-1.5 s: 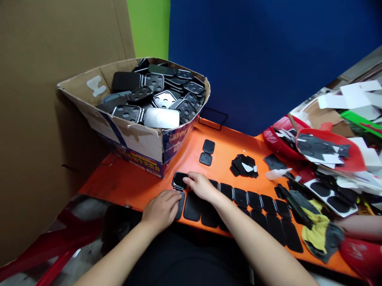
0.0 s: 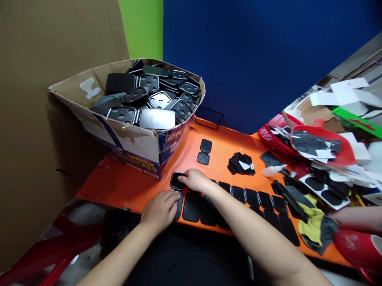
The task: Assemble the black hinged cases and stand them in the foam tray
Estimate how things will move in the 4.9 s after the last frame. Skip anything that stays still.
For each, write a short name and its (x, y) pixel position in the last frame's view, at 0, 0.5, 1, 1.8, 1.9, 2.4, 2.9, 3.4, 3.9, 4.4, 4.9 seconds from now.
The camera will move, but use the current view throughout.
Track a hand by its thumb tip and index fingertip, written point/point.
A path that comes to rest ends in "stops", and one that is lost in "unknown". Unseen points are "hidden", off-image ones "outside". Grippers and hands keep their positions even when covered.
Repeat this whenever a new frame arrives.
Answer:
black hinged case: (177, 194) (176, 194) (177, 194) (187, 208) (196, 214) (268, 247) outside outside outside outside outside
black square pad: (178, 180) (177, 180) (178, 179) (188, 188) (195, 192) hidden hidden hidden hidden hidden hidden
left hand: (175, 201)/(181, 196) (174, 201)/(180, 196) (176, 202)/(181, 196) (188, 195)/(183, 187) (199, 199)/(193, 195) (262, 250)/(255, 237) outside outside outside outside (252, 236)/(260, 231)
right hand: (178, 177)/(184, 182) (176, 180)/(183, 180) (180, 185)/(175, 183) (192, 184)/(191, 184) (197, 195)/(195, 188) (266, 244)/(261, 236) outside outside outside outside (260, 244)/(252, 237)

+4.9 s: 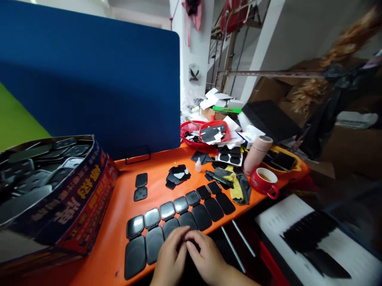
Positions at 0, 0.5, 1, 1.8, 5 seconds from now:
black hinged case: (141, 187) (141, 187) (141, 187) (125, 200) (112, 221)
white foam tray: (316, 246) (316, 246) (316, 246) (316, 246) (267, 238)
pile of black pads: (177, 176) (174, 178) (173, 177) (186, 172) (177, 186)
left hand: (185, 240)/(191, 229) (162, 187)/(159, 179) (167, 183)/(167, 176) (127, 207)/(131, 198) (176, 281)/(173, 235)
right hand: (190, 242)/(183, 242) (175, 169)/(177, 165) (167, 174)/(171, 167) (170, 185)/(166, 178) (321, 240)/(294, 229)

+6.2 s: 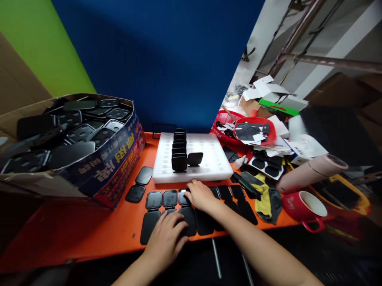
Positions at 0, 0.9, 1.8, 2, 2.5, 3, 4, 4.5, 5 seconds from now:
black hinged case: (170, 208) (170, 208) (170, 208) (170, 208) (170, 208) (172, 216) (169, 122) (169, 126) (166, 129)
black hinged case: (187, 214) (141, 143) (163, 121) (164, 120) (159, 122) stops
left hand: (182, 235)/(187, 226) (155, 146)/(154, 144) (156, 125)/(162, 110) (157, 125)/(162, 112) (153, 161)/(157, 153) (159, 227)/(158, 208) (169, 121)/(172, 119) (170, 127)/(173, 125) (145, 157)/(148, 153)
right hand: (184, 194)/(186, 190) (158, 145)/(138, 128) (167, 115)/(166, 116) (167, 116)/(166, 117) (162, 145)/(160, 150) (166, 196)/(171, 195) (175, 116)/(172, 117) (172, 121)/(172, 126) (149, 227)/(143, 231)

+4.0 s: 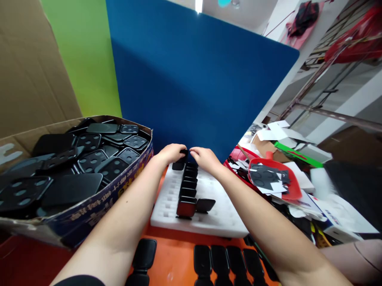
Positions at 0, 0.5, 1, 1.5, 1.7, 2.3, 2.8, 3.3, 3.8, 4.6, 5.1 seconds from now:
black hinged case: (141, 270) (141, 270) outside (147, 223) (176, 162) (181, 166) (177, 168) (177, 168) hidden hidden hidden
black hinged case: (184, 155) (183, 157) (179, 161) (179, 161) (179, 161) (179, 161) (179, 161) hidden hidden hidden hidden
black hinged case: (203, 275) (203, 275) (203, 275) (203, 275) (203, 275) (203, 275) outside (185, 161) (179, 165) (177, 171) (177, 171)
black hinged case: (222, 275) (222, 275) (222, 275) (222, 275) (222, 275) (222, 275) (222, 275) (222, 275) (222, 275) (222, 285) (205, 263)
left hand: (184, 154)/(187, 152) (184, 159)/(186, 157) (151, 193)/(155, 187) (143, 183)/(158, 182) (165, 156)/(169, 147) (181, 163)/(183, 155) (160, 229)/(164, 218) (151, 162)/(161, 154) (172, 160)/(177, 154) (167, 179)/(169, 168) (154, 178)/(163, 173)
right hand: (192, 151)/(188, 151) (187, 154)/(185, 158) outside (154, 221)/(147, 224) (180, 158)/(178, 158) (183, 162)/(181, 161) outside (189, 169)/(186, 166) (182, 162)/(182, 162) outside (207, 264)/(205, 265)

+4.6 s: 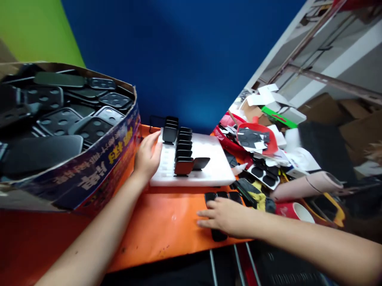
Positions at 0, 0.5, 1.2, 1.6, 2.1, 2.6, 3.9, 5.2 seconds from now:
black hinged case: (215, 216) (205, 206) (171, 139) (174, 140) (174, 140) hidden hidden hidden
black hinged case: (224, 198) (224, 198) (224, 198) (232, 216) (216, 218) (170, 135) (178, 147) hidden
black hinged case: (237, 199) (237, 199) (237, 199) (237, 199) (237, 199) (237, 199) (249, 215) (170, 148)
left hand: (161, 143)/(162, 131) (149, 137)/(157, 135) (169, 136)/(172, 131) (168, 144)/(170, 133) (159, 139)/(162, 130) (164, 130)/(167, 123) (246, 221)/(259, 217) (159, 153)/(168, 134)
right hand: (212, 222)/(201, 224) (206, 204)/(204, 205) (171, 136)/(170, 136) (225, 217)/(216, 217) (223, 213)/(220, 218) (174, 133)/(173, 129) (242, 225)/(246, 222) (168, 139)/(170, 139)

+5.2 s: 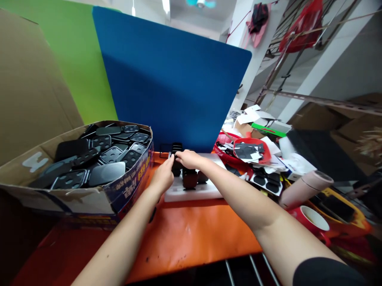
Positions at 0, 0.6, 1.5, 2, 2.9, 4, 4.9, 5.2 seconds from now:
black hinged case: (202, 177) (177, 170) (179, 164) (176, 171) (177, 175) stops
black hinged case: (152, 204) (152, 204) (152, 204) (152, 204) (152, 204) (179, 225) (183, 224) (184, 225)
left hand: (169, 171)/(175, 156) (166, 179)/(169, 161) (178, 208)/(183, 191) (177, 209)/(183, 191) (171, 211)/(177, 203) (166, 212)/(166, 212) (171, 207)/(173, 205) (171, 207)/(173, 205)
right hand: (175, 159)/(176, 160) (175, 166)/(175, 167) (183, 161)/(183, 162) (177, 169)/(177, 168) (195, 187)/(192, 186) (194, 184)/(191, 183) (179, 181)/(176, 180) (194, 179)/(191, 177)

